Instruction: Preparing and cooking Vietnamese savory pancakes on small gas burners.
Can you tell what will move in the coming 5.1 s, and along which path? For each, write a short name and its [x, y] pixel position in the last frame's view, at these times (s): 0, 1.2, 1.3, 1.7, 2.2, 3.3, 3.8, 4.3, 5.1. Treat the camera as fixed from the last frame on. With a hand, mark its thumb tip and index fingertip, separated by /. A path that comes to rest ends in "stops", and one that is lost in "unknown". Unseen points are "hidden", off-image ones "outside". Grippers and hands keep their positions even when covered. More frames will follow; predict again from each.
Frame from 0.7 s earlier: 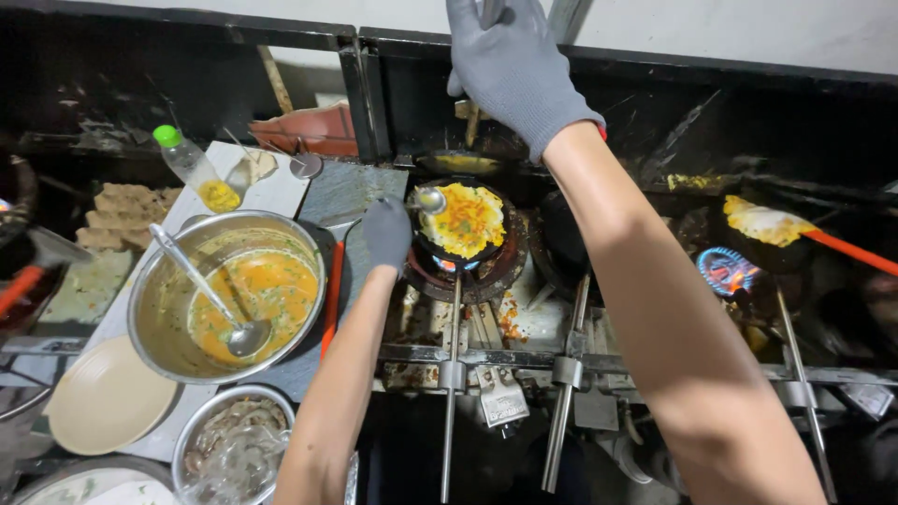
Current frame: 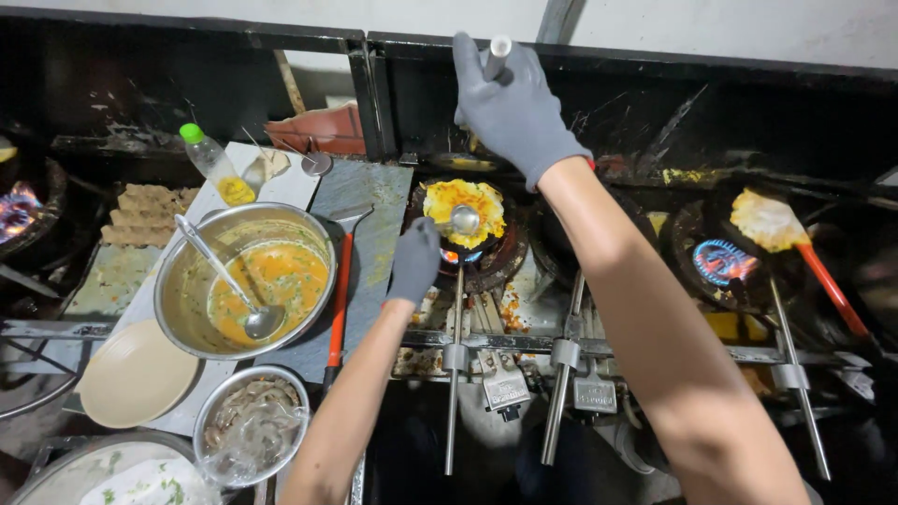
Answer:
black round pancake press with long steel handle: [477, 137] [464, 226] [464, 224] [462, 221] [460, 223] [464, 224] [462, 222] [470, 220] [459, 220]
small long-handled steel ladle: [449, 224] [215, 421] stops
orange-handled metal spatula: [341, 295] [341, 295] [341, 295] [341, 295] [341, 295] [341, 295] [341, 295] [348, 292] [409, 365]
left hand: [430, 223]/[432, 224] [465, 435]/[462, 440] [466, 430]/[462, 436] [465, 429]/[462, 436] [464, 428]/[461, 437] [464, 431]/[461, 442] [462, 429]/[459, 440] [364, 386]/[338, 371] [416, 473]/[420, 458]
right hand: [461, 68]/[465, 67] [450, 382]/[456, 383] [456, 381]/[457, 378] [452, 386]/[454, 383] [449, 390]/[452, 391] [446, 384]/[454, 387] [445, 383]/[453, 385] [462, 379]/[475, 363] [441, 392]/[450, 385]

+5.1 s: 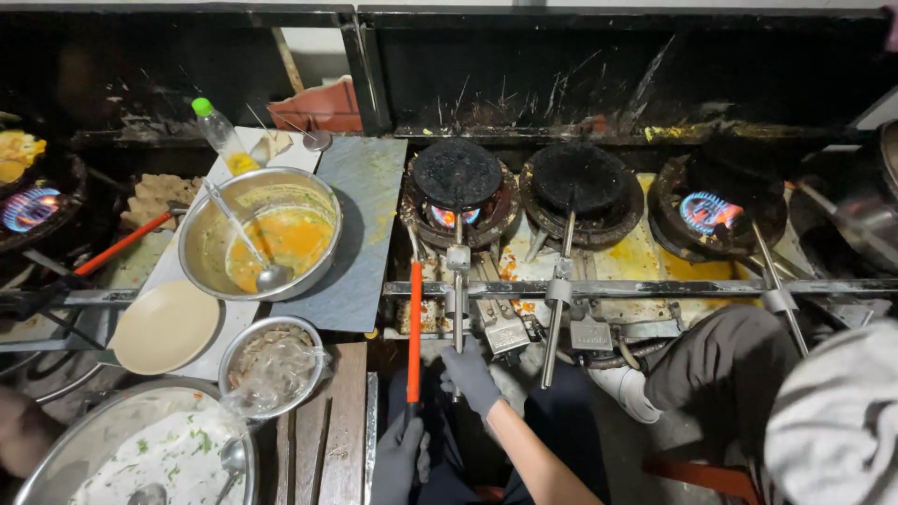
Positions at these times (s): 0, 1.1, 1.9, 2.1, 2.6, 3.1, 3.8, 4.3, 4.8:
black round pancake press with long steel handle: [457, 184] [455, 186] [456, 185] [452, 185] [452, 187] [447, 180] [457, 163] [463, 157] [447, 135]
orange-handled metal spatula: [415, 330] [407, 333] [413, 322] [414, 313] [425, 304] [430, 293] [437, 223] [325, 289] [325, 289]
left hand: [419, 419]/[424, 407] [407, 431]/[394, 429] [408, 415]/[395, 404] [411, 411]/[397, 399] [419, 396]/[410, 382] [429, 381]/[417, 363] [443, 280]/[439, 280] [320, 455]/[297, 454] outside
right hand: [443, 348]/[452, 342] [445, 349]/[451, 348] [445, 352]/[453, 344] [443, 350]/[448, 348] [447, 358]/[443, 339] [435, 335]/[439, 339] [449, 209]/[455, 216] [465, 118]/[480, 153] [445, 89]/[453, 128]

